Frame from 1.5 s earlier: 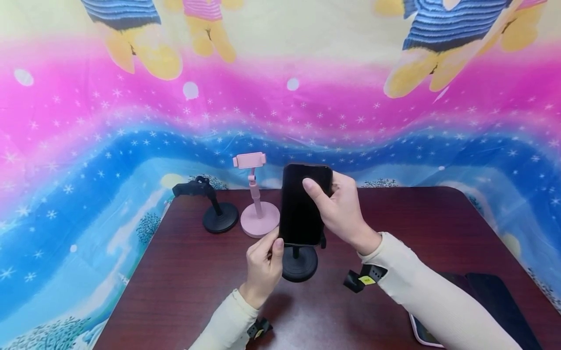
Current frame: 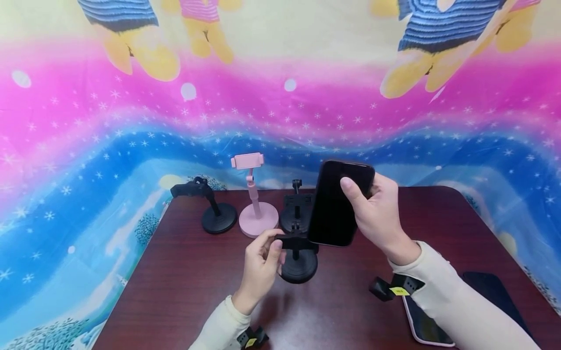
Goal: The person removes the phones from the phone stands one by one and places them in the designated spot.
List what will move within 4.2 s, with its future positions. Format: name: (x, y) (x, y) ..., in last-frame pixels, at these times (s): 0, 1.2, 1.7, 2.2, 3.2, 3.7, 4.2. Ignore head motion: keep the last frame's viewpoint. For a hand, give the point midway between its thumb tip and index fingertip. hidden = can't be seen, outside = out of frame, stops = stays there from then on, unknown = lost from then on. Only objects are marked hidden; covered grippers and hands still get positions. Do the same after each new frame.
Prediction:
black smartphone: (339, 203) (360, 229) (364, 237) (369, 241) (379, 246) (384, 250) (388, 252)
black phone stand with round base and wide clamp: (298, 256) (298, 253) (300, 250) (305, 248) (321, 235) (330, 226) (339, 218)
left hand: (287, 239) (286, 236) (288, 233) (293, 229) (312, 213) (323, 203) (334, 193)
right hand: (342, 176) (364, 206) (369, 216) (375, 220) (384, 227) (388, 230) (393, 232)

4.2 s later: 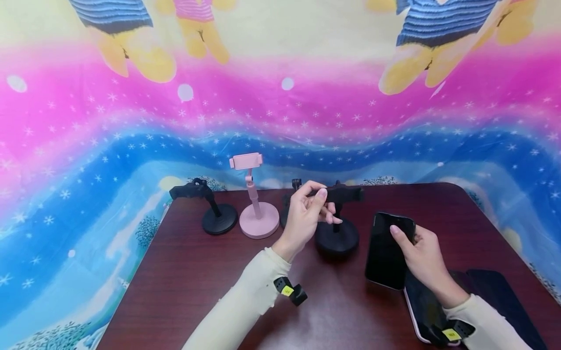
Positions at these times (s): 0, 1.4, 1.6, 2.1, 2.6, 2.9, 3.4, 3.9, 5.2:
black smartphone: (389, 251) (390, 252) (390, 253) (390, 254) (393, 256) (395, 256) (398, 260) (400, 268) (396, 289)
black phone stand with round base and wide clamp: (338, 218) (346, 202) (348, 202) (346, 205) stops
left hand: (333, 193) (347, 175) (351, 176) (351, 178) (348, 179) stops
right hand: (394, 231) (396, 232) (395, 233) (395, 235) (397, 236) (399, 239) (402, 242) (401, 248) (396, 268)

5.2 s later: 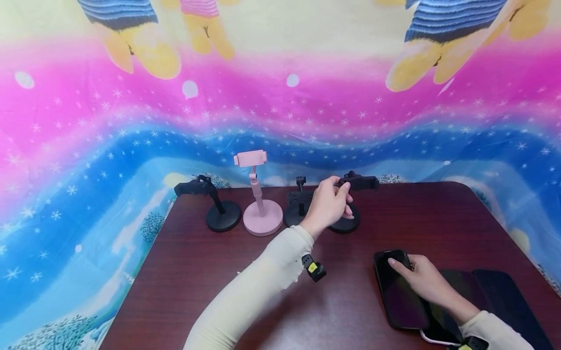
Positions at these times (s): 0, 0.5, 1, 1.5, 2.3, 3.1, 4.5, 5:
right hand: (401, 268) (397, 269) (393, 270) (391, 271) (403, 276) (404, 280) stops

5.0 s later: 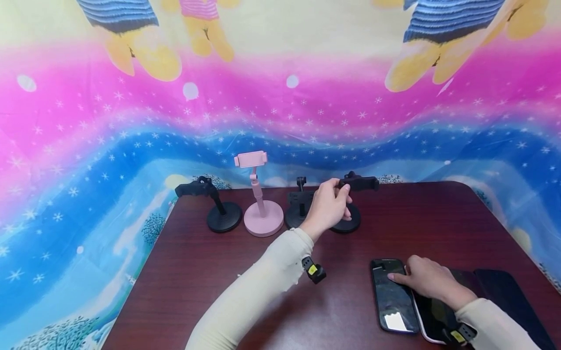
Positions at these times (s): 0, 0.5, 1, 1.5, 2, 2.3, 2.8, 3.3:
left hand: (352, 185) (351, 183) (351, 183) (351, 183) (351, 182) (354, 186) (355, 187) (358, 201)

